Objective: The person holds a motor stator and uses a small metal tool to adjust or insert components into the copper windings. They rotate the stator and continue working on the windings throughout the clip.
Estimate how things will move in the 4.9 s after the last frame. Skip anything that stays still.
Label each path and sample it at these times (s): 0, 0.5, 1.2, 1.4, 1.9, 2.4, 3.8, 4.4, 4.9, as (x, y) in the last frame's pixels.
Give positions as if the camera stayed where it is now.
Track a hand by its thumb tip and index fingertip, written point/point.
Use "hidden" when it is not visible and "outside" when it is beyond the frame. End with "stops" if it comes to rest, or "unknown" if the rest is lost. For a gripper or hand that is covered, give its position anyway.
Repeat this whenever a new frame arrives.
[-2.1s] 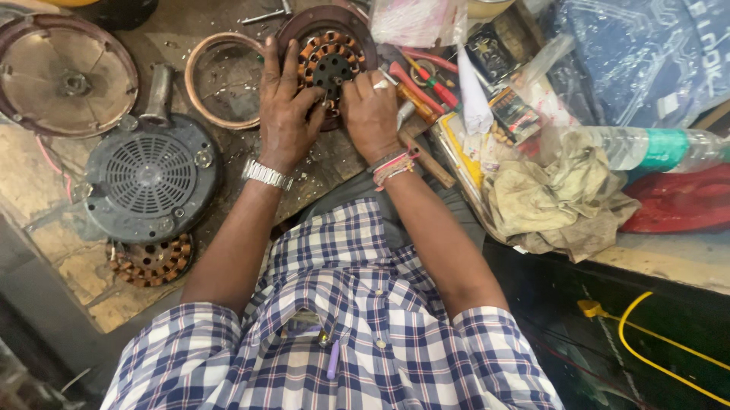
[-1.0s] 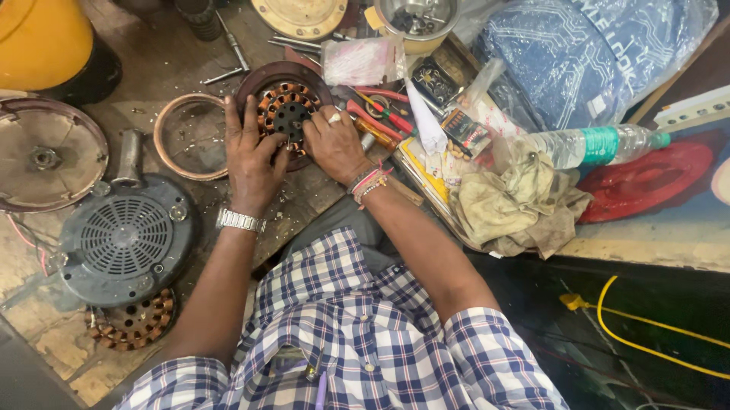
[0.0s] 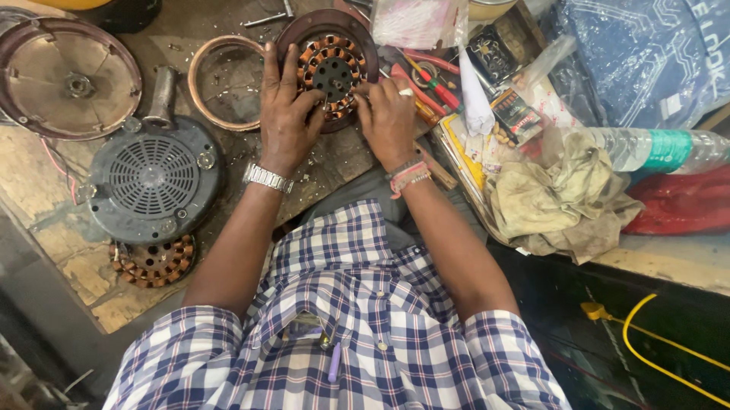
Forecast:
small thin metal tool: (358, 90) (358, 153) (354, 154) (355, 156) (361, 153) (364, 154) (361, 154) (367, 155) (371, 122)
right hand: (358, 97)/(361, 91) (355, 155)/(356, 146) (350, 157)/(353, 149) (351, 158)/(355, 151) (357, 155)/(358, 147) (358, 155)/(359, 145) (357, 157)/(360, 146) (360, 157)/(363, 146) (372, 132)/(377, 121)

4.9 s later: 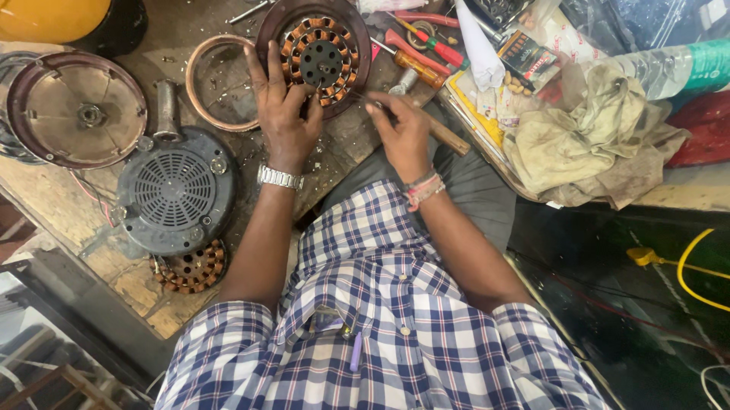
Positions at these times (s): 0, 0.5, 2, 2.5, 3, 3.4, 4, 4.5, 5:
small thin metal tool: (366, 99) (345, 73) (338, 69) hidden hidden hidden hidden (343, 63) (346, 66)
right hand: (369, 109)/(372, 96) (351, 76)/(349, 67) (349, 83)/(347, 68) (343, 81)/(340, 62) (337, 80)/(335, 66) (335, 79)/(339, 69) (340, 76)/(344, 63) (344, 71)/(349, 61) (348, 68)/(350, 62)

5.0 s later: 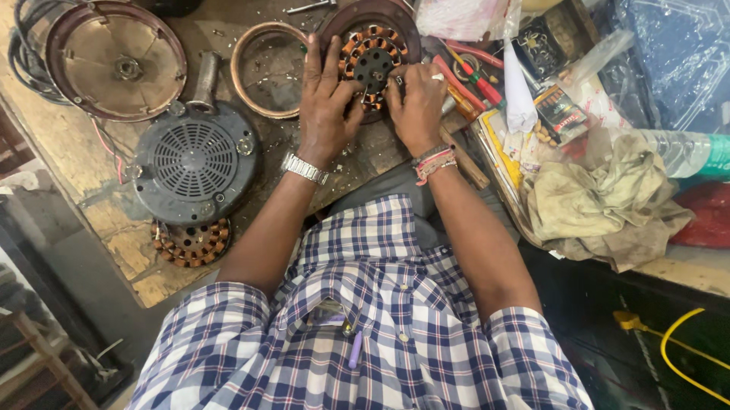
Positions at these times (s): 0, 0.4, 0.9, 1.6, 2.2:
small thin metal tool: (391, 79) (400, 82) (408, 111) (376, 146) (374, 147)
right hand: (392, 81)/(396, 75) (400, 85)/(403, 80) (403, 114)/(408, 106) (371, 150)/(374, 138) (369, 152)/(371, 141)

